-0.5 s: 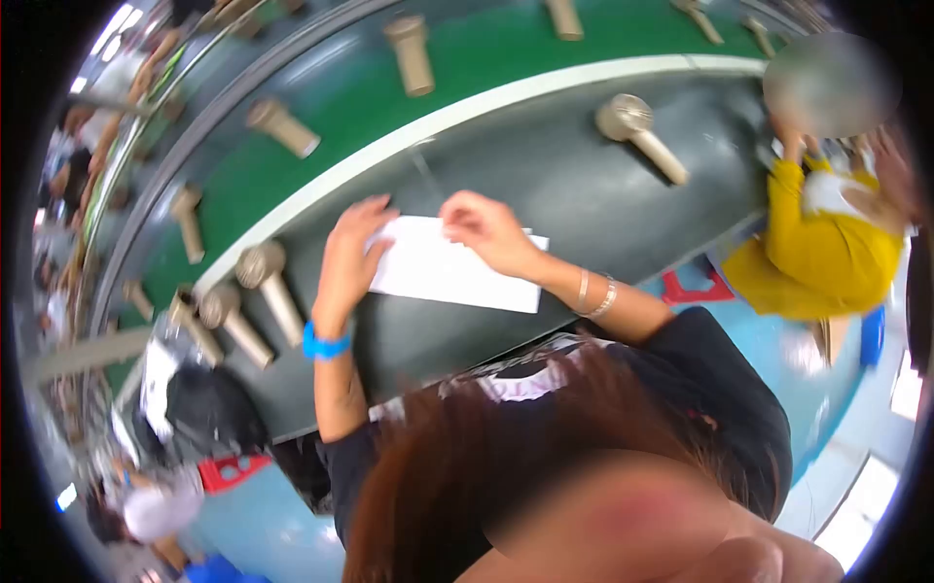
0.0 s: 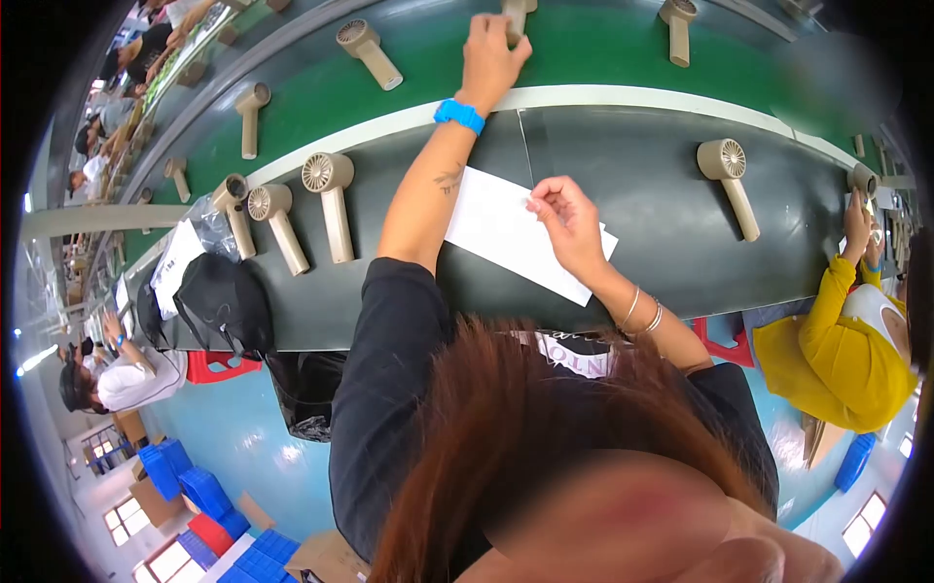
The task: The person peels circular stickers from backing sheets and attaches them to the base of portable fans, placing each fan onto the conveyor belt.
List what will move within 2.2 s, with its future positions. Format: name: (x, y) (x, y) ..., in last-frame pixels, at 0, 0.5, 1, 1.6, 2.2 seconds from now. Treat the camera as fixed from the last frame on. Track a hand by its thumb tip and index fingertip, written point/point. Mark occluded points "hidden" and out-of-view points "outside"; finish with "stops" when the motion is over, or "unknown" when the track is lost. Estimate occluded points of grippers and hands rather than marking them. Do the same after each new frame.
beige portable fan: (515, 15) (491, 216) (491, 242) stops
small white circular sticker: (528, 204) (578, 228) (529, 254) stops
left hand: (535, 43)/(509, 20) (527, 216)/(501, 181) (522, 264)/(517, 224) stops
right hand: (531, 201)/(536, 196) (584, 232)/(594, 206) (547, 255)/(567, 207) stops

